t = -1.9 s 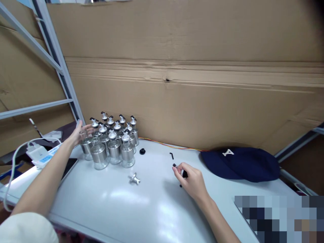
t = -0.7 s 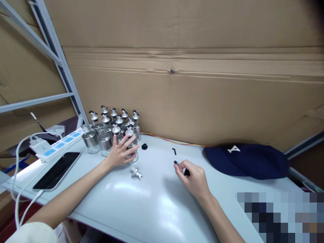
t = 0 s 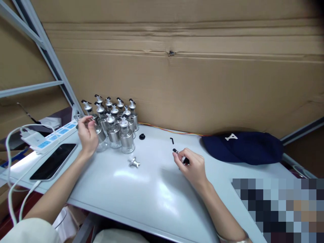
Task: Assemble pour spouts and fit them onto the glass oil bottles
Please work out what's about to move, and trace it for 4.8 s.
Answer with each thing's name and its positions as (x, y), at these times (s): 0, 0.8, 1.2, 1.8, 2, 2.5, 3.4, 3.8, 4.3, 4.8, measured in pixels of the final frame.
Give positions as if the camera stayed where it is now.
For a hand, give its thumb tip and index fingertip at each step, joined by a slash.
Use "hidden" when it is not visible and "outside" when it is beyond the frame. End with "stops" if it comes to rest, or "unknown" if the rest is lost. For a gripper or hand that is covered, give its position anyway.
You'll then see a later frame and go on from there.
glass oil bottle with steel sleeve: (100, 137) (165, 171) (168, 170) (168, 169) (167, 170) (165, 170) (164, 171) (164, 172) stops
assembled silver and black pour spout: (182, 158) (189, 155) (193, 149) (179, 155) (180, 155) (178, 156) (178, 159) (177, 159) (176, 162) (175, 161)
left hand: (90, 121)/(90, 117) (170, 165)/(170, 152) (179, 176)/(177, 149) (178, 177)/(183, 152) (177, 177)/(182, 154) (174, 177)/(174, 158) (172, 179)/(169, 160) (175, 178)/(167, 162) (172, 177)/(171, 164) (171, 174)/(169, 166)
right hand: (176, 153)/(180, 162) (184, 158)/(183, 157) (182, 173)/(197, 146) (174, 177)/(179, 151) (173, 174)/(179, 152) (175, 171)/(175, 153) (175, 169)/(169, 162) (174, 162)/(168, 155) (174, 181)/(169, 164) (169, 176)/(169, 164)

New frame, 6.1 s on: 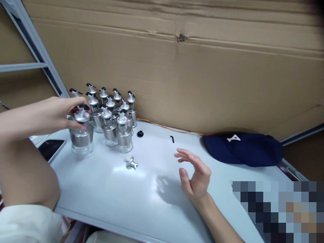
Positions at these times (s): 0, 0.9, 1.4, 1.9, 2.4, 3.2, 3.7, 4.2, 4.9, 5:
silver pour spout body: (132, 163) (132, 163) (132, 163) (153, 175) (167, 162) (166, 163) (165, 162) (165, 165) stops
right hand: (180, 168)/(188, 156) (177, 165)/(180, 155) (179, 163)/(185, 152) (183, 159)/(186, 150) (180, 155)/(174, 155) (170, 160)/(164, 156) (172, 159)/(165, 156) (170, 160)/(163, 158) (187, 170)/(181, 171) (187, 169)/(182, 171)

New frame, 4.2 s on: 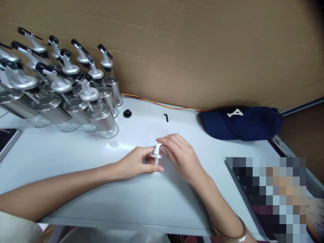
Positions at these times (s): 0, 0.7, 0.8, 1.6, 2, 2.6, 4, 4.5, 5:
silver pour spout body: (157, 151) (157, 150) (157, 150) (157, 152) (156, 153) (155, 155) (170, 143) (153, 159) (144, 154)
round black stopper: (128, 113) (128, 113) (128, 113) (128, 113) (128, 113) (128, 113) (128, 113) (133, 122) (140, 133)
tiny black spout tip cap: hidden (175, 151) (173, 155) (170, 143) (164, 145) (164, 149) (182, 138) (153, 168) hidden
left hand: (163, 170)/(158, 165) (162, 167)/(162, 157) (162, 167)/(162, 157) (161, 167)/(162, 158) (160, 167)/(160, 160) (158, 166)/(158, 162) (135, 132)/(145, 125) (130, 120)/(140, 120) (140, 134)/(139, 130)
right hand: (163, 146)/(154, 144) (181, 152)/(174, 153) (182, 150)/(176, 153) (170, 144)/(164, 143) (165, 147)/(161, 147) (166, 149)/(158, 149) (182, 140)/(172, 136) (171, 143)/(171, 142) (142, 161)/(144, 153)

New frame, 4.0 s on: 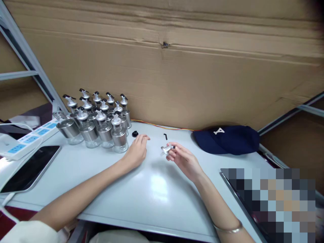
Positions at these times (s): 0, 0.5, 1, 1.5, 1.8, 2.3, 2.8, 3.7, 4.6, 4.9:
silver pour spout body: (167, 150) (156, 164) (150, 163) (157, 154) (158, 151) (160, 148) (160, 146) (155, 153) stops
round black stopper: (135, 134) (140, 140) (146, 147) (150, 152) (149, 149) (149, 148) (149, 148) (149, 154) (148, 154) (151, 154)
tiny black spout tip cap: (174, 146) (157, 171) hidden hidden hidden hidden hidden hidden hidden hidden
left hand: (143, 147)/(150, 141) (138, 138)/(146, 139) (146, 147)/(145, 145) (150, 154)/(147, 149) (148, 151)/(144, 149) (147, 148)/(144, 147) (147, 148)/(144, 148) (149, 155)/(147, 152) (149, 154)/(145, 153) (149, 150)/(149, 152)
right hand: (174, 147)/(168, 146) (168, 150)/(169, 151) (148, 169)/(150, 164) (157, 160)/(158, 157) (157, 155)/(160, 151) (159, 152)/(158, 146) (162, 149)/(161, 150) (157, 156)/(157, 158) (153, 155)/(151, 154) (153, 158)/(151, 151)

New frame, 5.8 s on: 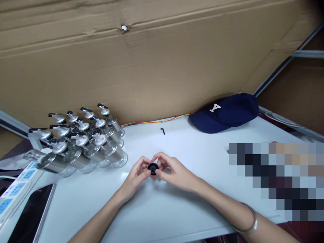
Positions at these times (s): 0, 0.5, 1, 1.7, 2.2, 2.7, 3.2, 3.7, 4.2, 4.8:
silver pour spout body: (154, 164) (154, 169) (154, 170) (152, 159) (153, 158) (153, 164) (148, 159) (150, 160) stops
black L-shaped spout lever: (163, 131) (163, 131) (163, 131) (163, 131) (163, 131) (163, 131) (162, 131) (151, 150) (149, 153) (149, 153)
left hand: (153, 169)/(152, 168) (156, 173)/(151, 172) (156, 175)/(152, 173) (151, 167)/(149, 162) (156, 174)/(155, 160) (157, 173)/(151, 160) (153, 171)/(146, 161) (154, 173)/(150, 162) stops
right hand: (156, 173)/(152, 165) (157, 177)/(156, 172) (157, 177)/(158, 174) (157, 172)/(153, 162) (155, 169)/(156, 165) (155, 167)/(152, 167) (164, 134)/(166, 134) (156, 153)/(156, 155) (155, 154)/(153, 157) (154, 154)/(152, 157)

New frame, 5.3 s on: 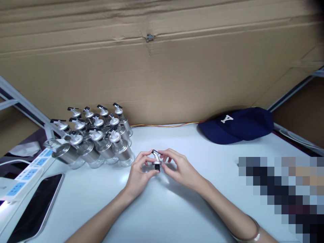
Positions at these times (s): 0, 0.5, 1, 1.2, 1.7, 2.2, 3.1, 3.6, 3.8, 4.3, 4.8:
silver pour spout body: (157, 159) (157, 161) (158, 162) (157, 160) (157, 157) (162, 151) (184, 146) (194, 145) (188, 149) (178, 157) (177, 159)
round black stopper: (157, 167) (157, 168) (158, 170) (157, 167) (157, 163) (162, 159) (182, 153) (190, 153) (184, 158) (176, 168) (175, 169)
black L-shaped spout lever: (156, 152) (157, 154) (156, 156) (156, 153) (156, 150) (162, 145) (188, 139) (203, 135) (199, 140) (185, 150) (182, 150)
glass oil bottle with steel sleeve: (68, 154) (68, 154) (68, 154) (68, 154) (68, 154) (68, 154) (114, 184) (171, 178) (171, 178) (169, 181) (170, 182)
left hand: (158, 170)/(157, 163) (157, 171)/(157, 166) (159, 174)/(157, 168) (157, 171)/(155, 163) (157, 168)/(156, 159) (140, 158)/(146, 153) (106, 163)/(102, 160) (194, 175)/(179, 163) (195, 181)/(179, 169) (193, 185)/(181, 175) (173, 158)/(180, 179)
right hand: (162, 164)/(156, 154) (158, 167)/(155, 154) (158, 167)/(155, 161) (158, 166)/(157, 155) (160, 163)/(156, 158) (163, 162)/(161, 156) (183, 156)/(181, 145) (198, 168)/(198, 139) (191, 180)/(192, 145) (184, 191)/(177, 158) (170, 174)/(173, 162)

